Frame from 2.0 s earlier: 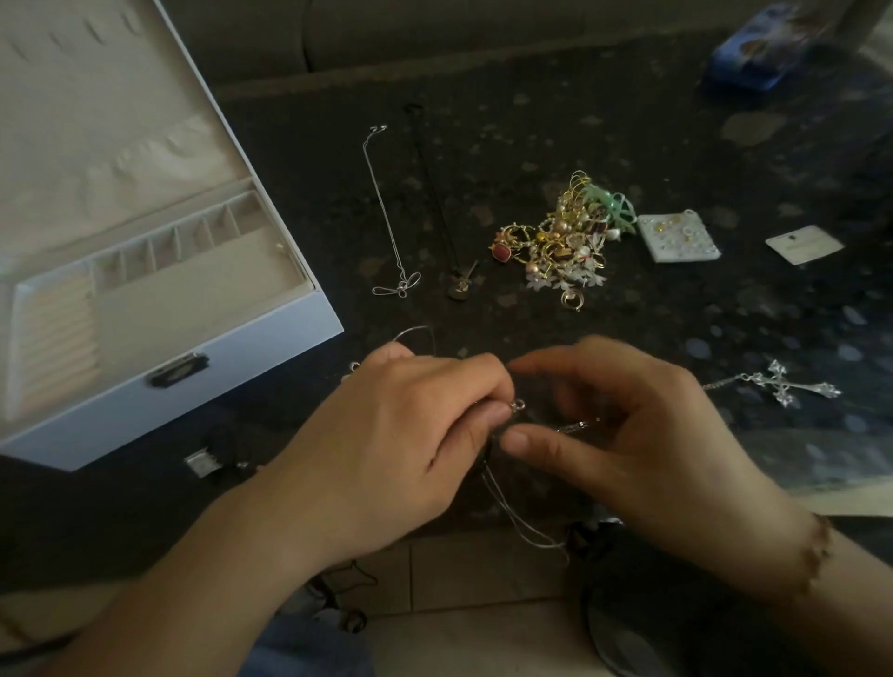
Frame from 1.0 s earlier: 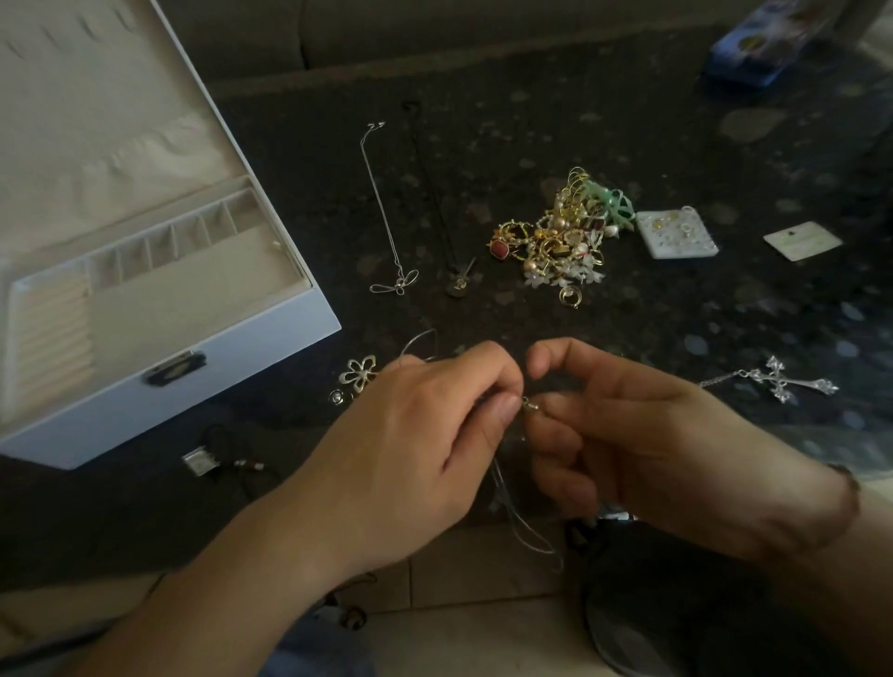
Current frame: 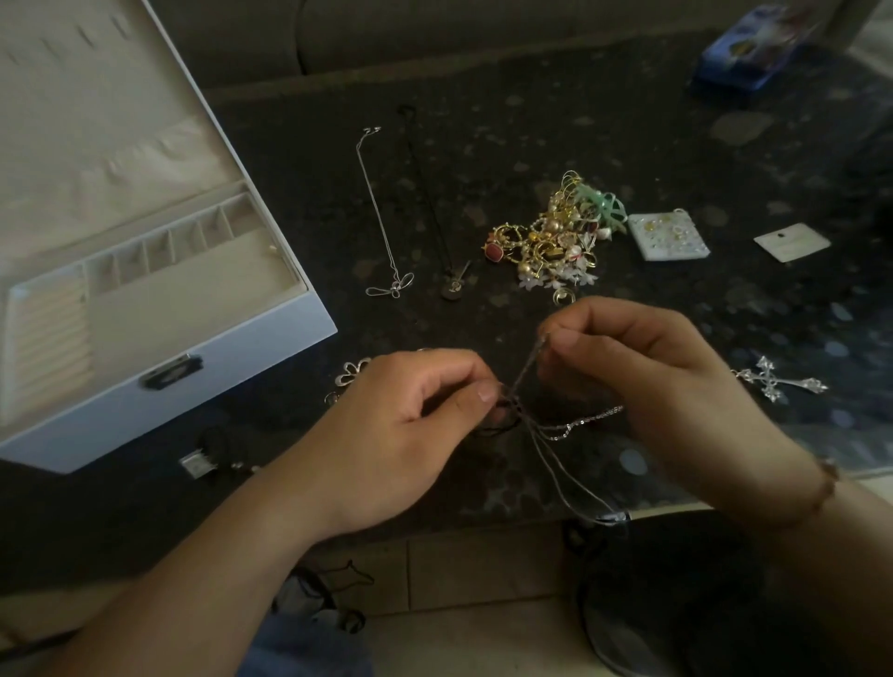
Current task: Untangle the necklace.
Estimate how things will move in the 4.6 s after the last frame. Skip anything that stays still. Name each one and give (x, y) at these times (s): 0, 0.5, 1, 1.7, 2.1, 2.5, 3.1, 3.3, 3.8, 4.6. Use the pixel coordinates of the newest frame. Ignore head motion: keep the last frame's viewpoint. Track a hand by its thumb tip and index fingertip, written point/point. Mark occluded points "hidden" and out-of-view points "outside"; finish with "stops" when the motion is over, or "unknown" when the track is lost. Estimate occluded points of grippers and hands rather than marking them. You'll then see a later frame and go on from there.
tangled bunch of silver chain and black cord necklaces: (516, 408) (480, 397) (470, 396) (484, 374) (456, 391) (461, 396) (518, 378) (495, 369) (465, 390) (532, 371)
left hand: (499, 382)/(510, 422) (464, 353)/(474, 408) (454, 348)/(448, 411) (356, 314)/(344, 388) (261, 330)/(222, 390) (250, 460)/(237, 440) (493, 326)/(511, 355) (460, 317)/(450, 347) (328, 350)/(275, 397) (528, 368)/(543, 367)
right hand: (550, 334)/(537, 368) (502, 391)/(490, 384) (503, 387)/(495, 389) (607, 345)/(603, 373) (575, 356)/(575, 380) (557, 368)/(556, 370) (551, 368)/(548, 366) (558, 367)/(553, 365) (575, 369)/(577, 373) (554, 381)/(530, 357)

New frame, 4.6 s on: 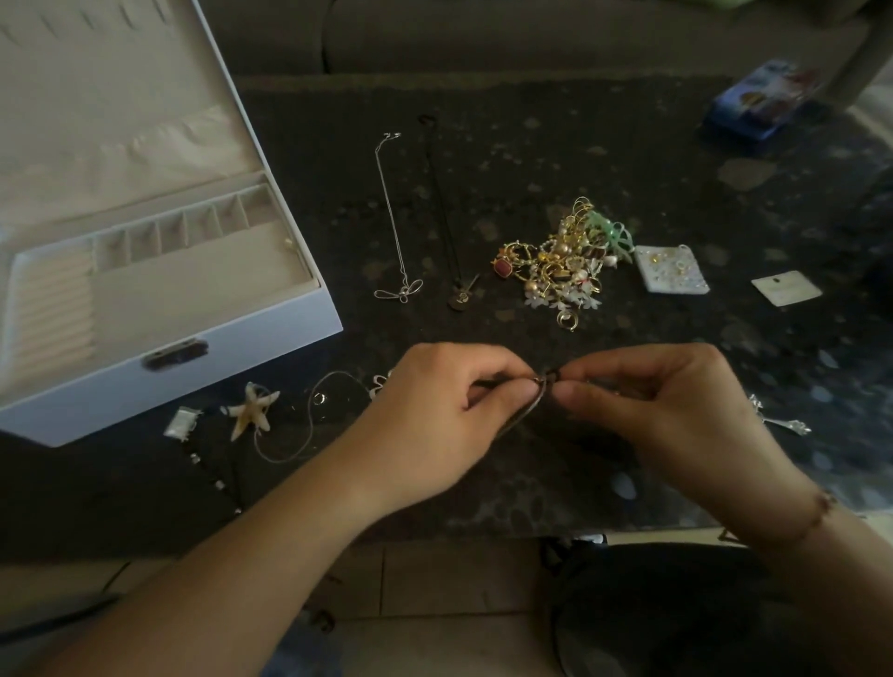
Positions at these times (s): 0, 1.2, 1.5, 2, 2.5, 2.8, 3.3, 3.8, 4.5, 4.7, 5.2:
tangled bunch of silver chain and black cord necklaces: (537, 388) (547, 419) (540, 427) (536, 408) (536, 409) (527, 406) (529, 402) (519, 395) (518, 400) (515, 405) (517, 411)
left hand: (533, 385)/(546, 386) (537, 424)/(532, 409) (533, 425)/(525, 427) (528, 400)/(520, 411) (534, 401)/(529, 408) (518, 392)/(515, 400) (510, 376)/(525, 383) (504, 382)/(515, 386) (520, 403)/(525, 394) (514, 406)/(522, 394) (507, 411)/(519, 407)
right hand: (563, 400)/(538, 375) (574, 428)/(559, 407) (553, 430)/(544, 424) (552, 414)/(546, 419) (540, 408)/(519, 400) (542, 407)/(536, 408) (553, 393)/(542, 394) (530, 392)/(515, 373) (522, 408)/(514, 394) (516, 413)/(513, 409) (562, 355)/(538, 425)

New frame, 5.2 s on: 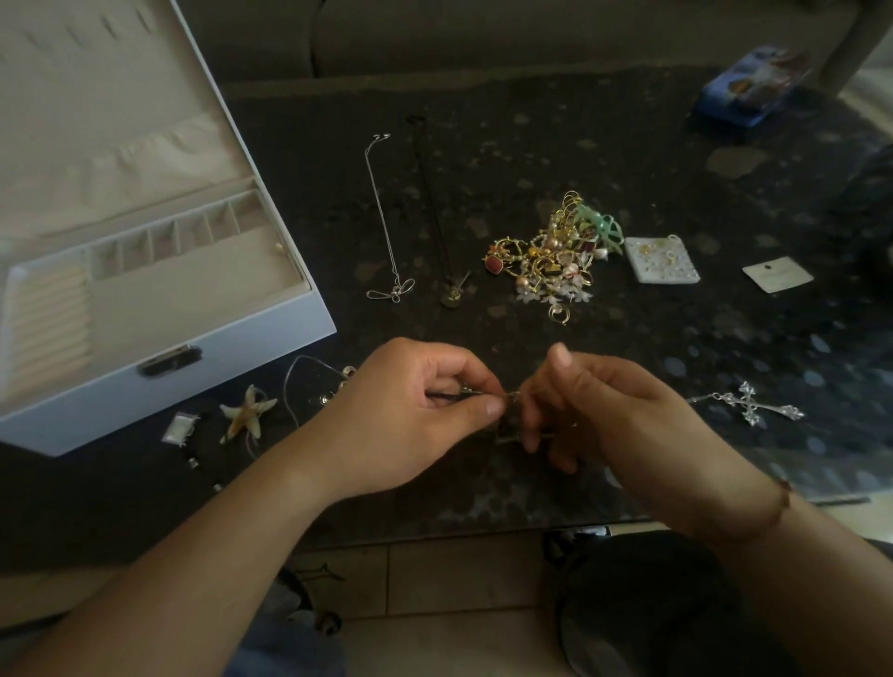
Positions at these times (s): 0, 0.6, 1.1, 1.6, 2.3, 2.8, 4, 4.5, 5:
tangled bunch of silver chain and black cord necklaces: (508, 405) (509, 413) (512, 402) (511, 402) (514, 408) (506, 407) (490, 392) (486, 393) (481, 395)
left hand: (498, 405)/(510, 400) (497, 396)/(505, 415) (494, 387)/(506, 395) (493, 399)/(497, 389) (493, 390)/(498, 390) (492, 386)/(505, 396) (483, 375)/(514, 392) (492, 370)/(511, 355) (462, 364)/(485, 390)
right hand: (549, 347)/(529, 418) (555, 347)/(539, 375) (549, 326)/(537, 361) (556, 332)/(546, 353) (534, 341)/(525, 362) (564, 316)/(551, 356) (512, 397)/(499, 395) (507, 415)/(480, 406) (501, 409)/(489, 409)

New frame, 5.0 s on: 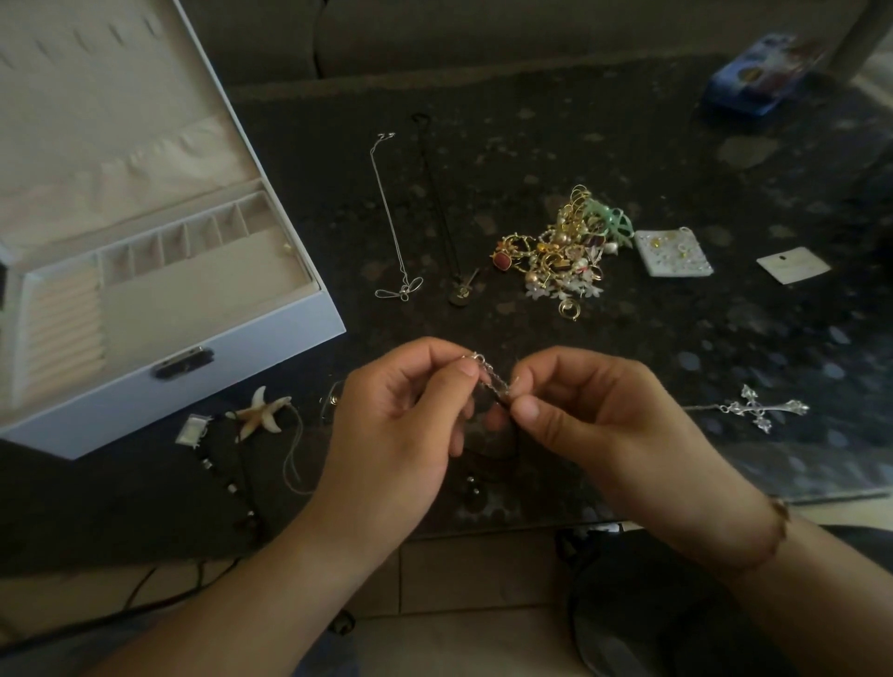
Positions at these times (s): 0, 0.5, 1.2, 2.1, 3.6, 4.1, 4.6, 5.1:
tangled bunch of silver chain and black cord necklaces: (494, 392) (500, 394) (504, 393) (506, 400) (503, 406) (514, 410) (509, 391) (509, 397)
left hand: (474, 362)/(498, 388) (483, 369)/(502, 401) (504, 371)/(507, 381) (501, 376)/(508, 384) (493, 411)/(537, 376) (509, 411)/(517, 414) (500, 378)/(527, 386) (505, 385)/(508, 383)
right hand: (514, 407)/(502, 407) (537, 387)/(512, 395) (536, 384)/(523, 395) (530, 386)/(521, 396) (518, 397)/(500, 402) (524, 385)/(513, 389) (519, 388)/(518, 376) (533, 379)/(523, 370)

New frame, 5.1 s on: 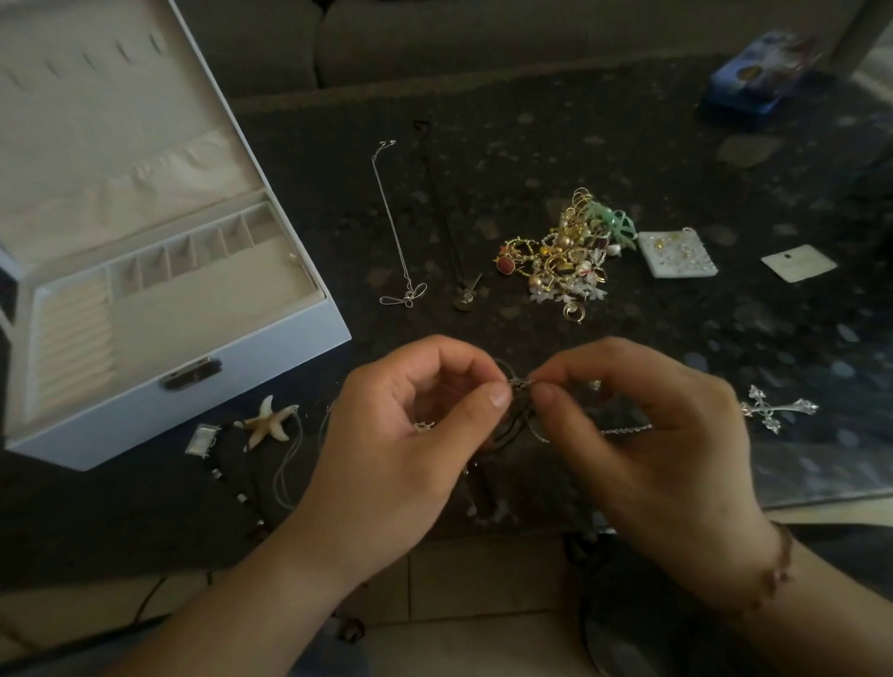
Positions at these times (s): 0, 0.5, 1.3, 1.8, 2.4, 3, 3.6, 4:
tangled bunch of silver chain and black cord necklaces: (516, 403) (510, 418) (508, 417) (516, 409) (510, 427) (506, 433) stops
left hand: (512, 391)/(516, 389) (504, 386)/(521, 382) (510, 401)/(523, 407) (531, 417)/(516, 451) (508, 396)/(510, 392) (506, 380)/(515, 427) (508, 402)/(515, 426) (510, 403)/(527, 419)
right hand: (540, 385)/(530, 376) (532, 393)/(523, 397) (534, 399)/(521, 395) (522, 399)/(519, 401) (523, 397)/(520, 400) (522, 398)/(519, 405) (527, 395)/(512, 390) (515, 414)/(518, 403)

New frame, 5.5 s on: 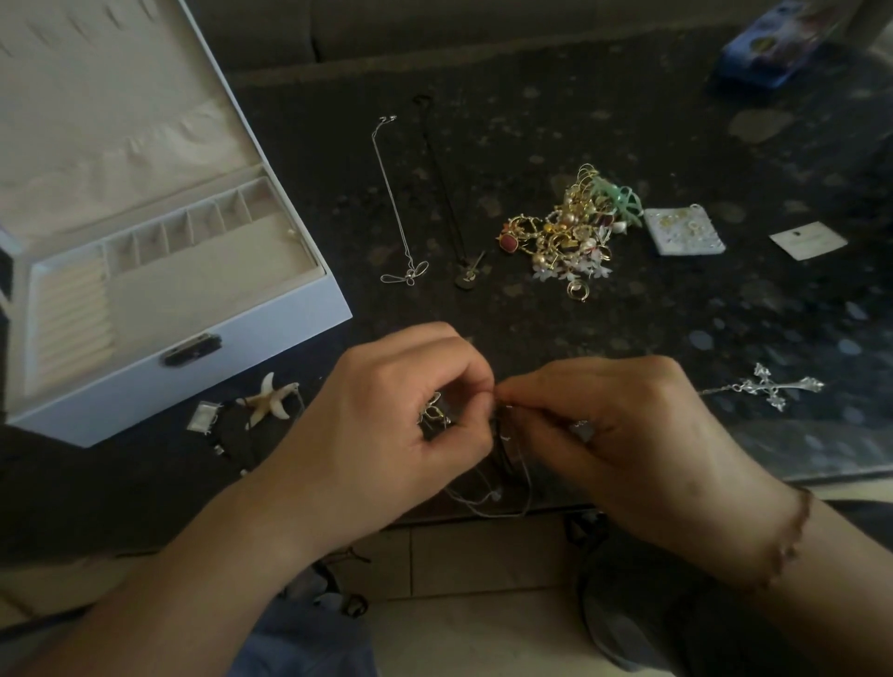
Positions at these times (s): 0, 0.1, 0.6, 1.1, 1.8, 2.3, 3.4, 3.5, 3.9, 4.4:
tangled bunch of silver chain and black cord necklaces: (500, 427) (499, 428) (489, 403) (481, 399) (504, 405) (489, 407) (427, 399) (426, 399) (422, 404) (432, 402)
left hand: (489, 392)/(484, 403) (490, 393)/(485, 403) (443, 336)/(468, 361) (453, 342)/(461, 320) (508, 381)/(517, 389) (489, 386)/(497, 397) (321, 348)/(325, 362) (302, 356)/(314, 363) (301, 373)/(288, 350) (424, 408)/(413, 416)
right hand: (510, 407)/(481, 397) (510, 409)/(481, 398) (535, 355)/(524, 341) (518, 359)/(505, 358) (514, 383)/(511, 378) (488, 400)/(492, 342) (590, 353)/(584, 373) (605, 336)/(595, 355) (593, 364)/(588, 345) (455, 390)/(454, 384)

